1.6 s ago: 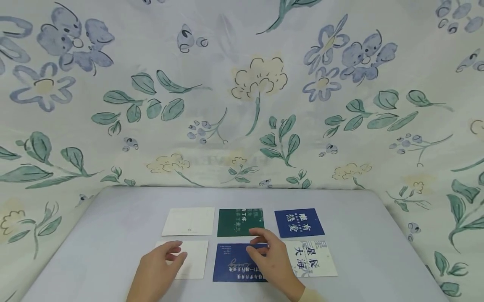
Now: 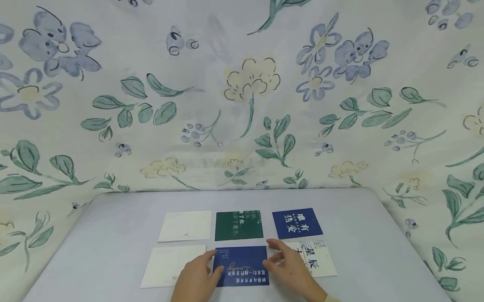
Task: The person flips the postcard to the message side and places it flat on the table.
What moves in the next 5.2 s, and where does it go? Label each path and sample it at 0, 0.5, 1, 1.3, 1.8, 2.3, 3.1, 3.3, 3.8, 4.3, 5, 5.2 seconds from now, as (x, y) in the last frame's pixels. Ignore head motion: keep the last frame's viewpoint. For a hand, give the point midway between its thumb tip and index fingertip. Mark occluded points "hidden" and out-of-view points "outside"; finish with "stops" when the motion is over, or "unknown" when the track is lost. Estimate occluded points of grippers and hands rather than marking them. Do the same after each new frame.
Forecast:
blue postcard with small white text and gold script: (240, 266) (241, 266) (242, 265) (241, 264) (242, 260) (241, 256) (241, 255) (242, 255) (242, 254) (242, 251) (242, 248) (242, 247)
left hand: (208, 259) (209, 262) (211, 262) (210, 260) (208, 256) (204, 253) (202, 251) stops
right hand: (251, 249) (250, 251) (251, 250) (253, 251) (255, 249) (257, 245) (256, 247) (256, 247) (256, 246) (257, 245) stops

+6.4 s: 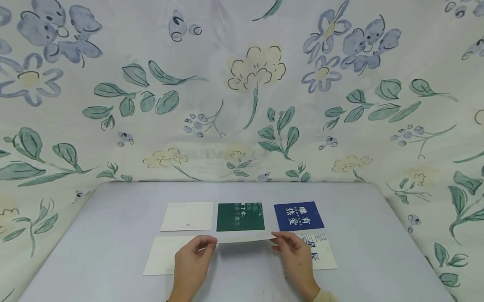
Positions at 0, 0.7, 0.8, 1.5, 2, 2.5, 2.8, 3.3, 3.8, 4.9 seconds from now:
blue postcard with small white text and gold script: (244, 237) (245, 241) (245, 241) (244, 244) (243, 248) stops
left hand: (204, 240) (207, 238) (207, 240) (207, 242) (206, 245) (205, 248) (206, 250) (208, 251) (208, 250) (206, 237)
right hand: (262, 234) (261, 232) (261, 233) (259, 237) (257, 241) (255, 246) (254, 248) (254, 250) (254, 249) (255, 237)

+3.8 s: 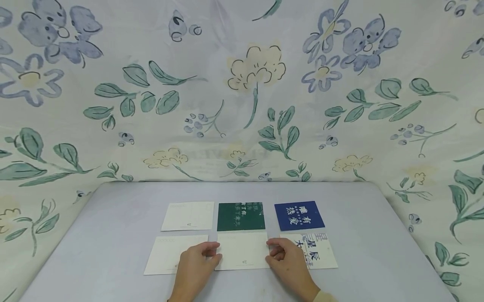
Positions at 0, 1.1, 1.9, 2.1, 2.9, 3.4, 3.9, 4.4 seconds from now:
left hand: (208, 250) (206, 236) (206, 218) (208, 215) (212, 207) (214, 207) stops
right hand: (254, 249) (256, 236) (255, 221) (254, 219) (250, 210) (247, 210) (247, 212) (251, 209)

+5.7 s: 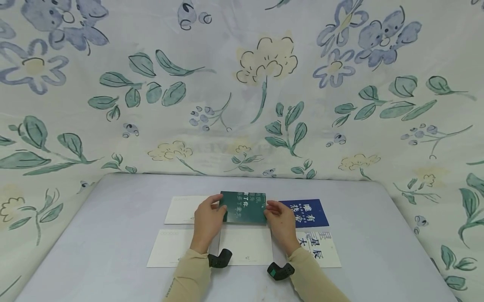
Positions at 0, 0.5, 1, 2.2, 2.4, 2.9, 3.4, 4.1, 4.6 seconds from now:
dark green postcard: (244, 207) (245, 204) (244, 201) (245, 196) (245, 196) (246, 197) stops
right hand: (254, 205) (254, 204) (255, 203) (255, 200) stops

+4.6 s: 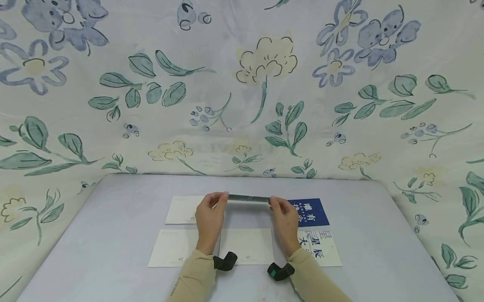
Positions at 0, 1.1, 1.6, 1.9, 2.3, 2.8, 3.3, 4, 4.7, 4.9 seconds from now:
dark green postcard: (248, 199) (247, 199) (246, 200) (245, 201) (244, 201) (246, 203) (245, 206) (245, 208) stops
left hand: (214, 193) (214, 195) (213, 197) (213, 198) (214, 198) (214, 200) (214, 203) (214, 207) stops
right hand: (258, 197) (257, 198) (256, 200) (255, 201) (254, 203) (253, 204) (254, 206) (251, 208) stops

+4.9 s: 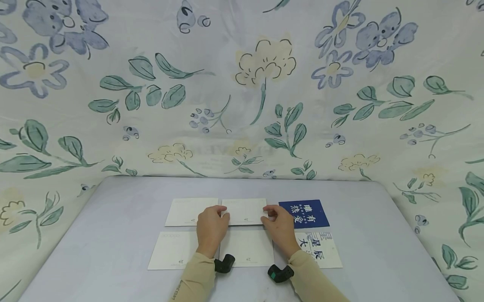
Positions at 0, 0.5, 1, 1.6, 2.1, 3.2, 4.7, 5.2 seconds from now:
left hand: (215, 210) (215, 211) (216, 209) (220, 205) (230, 206) (261, 207) (269, 213) (271, 214)
right hand: (250, 212) (250, 213) (250, 210) (253, 205) (266, 202) (300, 198) (303, 204) (303, 205)

